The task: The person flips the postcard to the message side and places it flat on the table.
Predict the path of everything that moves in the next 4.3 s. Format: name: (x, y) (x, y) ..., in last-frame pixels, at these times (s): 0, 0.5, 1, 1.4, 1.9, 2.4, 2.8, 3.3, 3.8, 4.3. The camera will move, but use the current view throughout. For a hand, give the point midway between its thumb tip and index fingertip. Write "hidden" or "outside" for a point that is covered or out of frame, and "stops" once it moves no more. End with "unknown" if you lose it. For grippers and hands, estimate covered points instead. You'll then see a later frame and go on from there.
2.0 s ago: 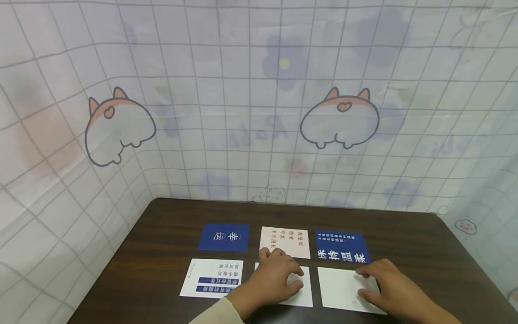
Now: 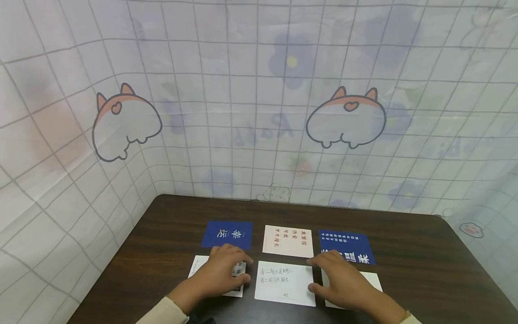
left hand: (251, 266) (237, 264) (226, 263) (218, 262) (206, 260) (200, 260) (198, 262) stops
right hand: (305, 270) (294, 270) (284, 269) (276, 268) (266, 268) (257, 267) (250, 267) (244, 266) (241, 267) (242, 270)

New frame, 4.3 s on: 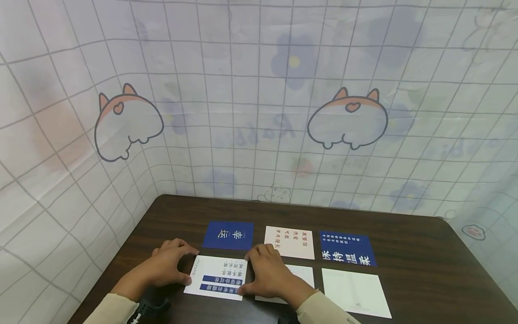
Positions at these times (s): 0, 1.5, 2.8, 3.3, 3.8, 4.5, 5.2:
white postcard with blue stripes and text: (216, 276) (220, 264) (222, 261) (222, 262) (222, 270) (221, 275) (222, 276)
left hand: (198, 264) (197, 250) (199, 253) (201, 257) (203, 262) (203, 269) (203, 270)

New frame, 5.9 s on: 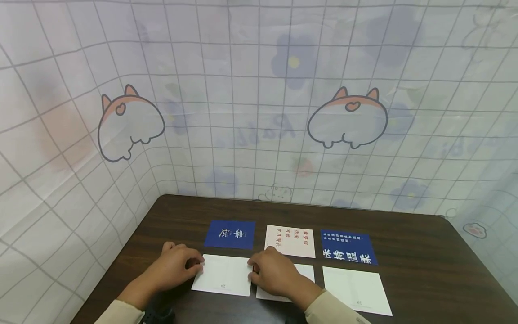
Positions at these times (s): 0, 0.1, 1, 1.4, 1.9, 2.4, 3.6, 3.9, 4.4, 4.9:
left hand: (205, 262) (205, 259) (205, 244) (206, 238) (206, 233) (208, 230) stops
right hand: (249, 266) (250, 264) (253, 245) (253, 241) (254, 237) (253, 233) stops

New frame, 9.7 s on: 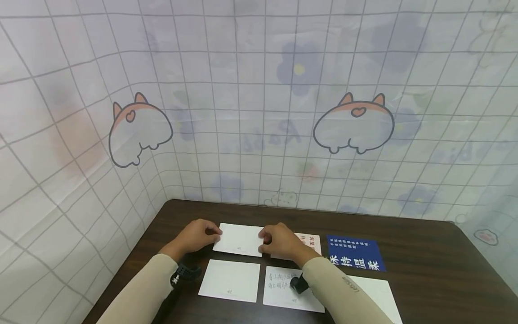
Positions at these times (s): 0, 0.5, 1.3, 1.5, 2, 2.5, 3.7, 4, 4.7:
left hand: (221, 233) (221, 235) (221, 237) (221, 236) (234, 235) (243, 236) (260, 237) (262, 238) (265, 238)
right hand: (258, 240) (258, 242) (257, 242) (258, 241) (267, 236) (277, 238) (295, 239) (297, 239) (305, 241)

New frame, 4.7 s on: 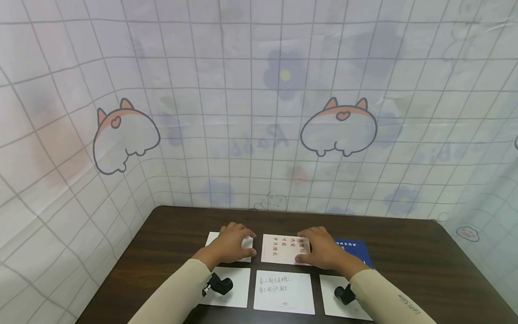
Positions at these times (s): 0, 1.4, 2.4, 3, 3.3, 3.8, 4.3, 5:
left hand: (255, 242) (259, 244) (264, 243) (264, 243) (265, 243) (265, 242) (263, 237) (263, 232)
right hand: (294, 243) (303, 246) (304, 246) (303, 247) (304, 246) (304, 245) (305, 239) (307, 235)

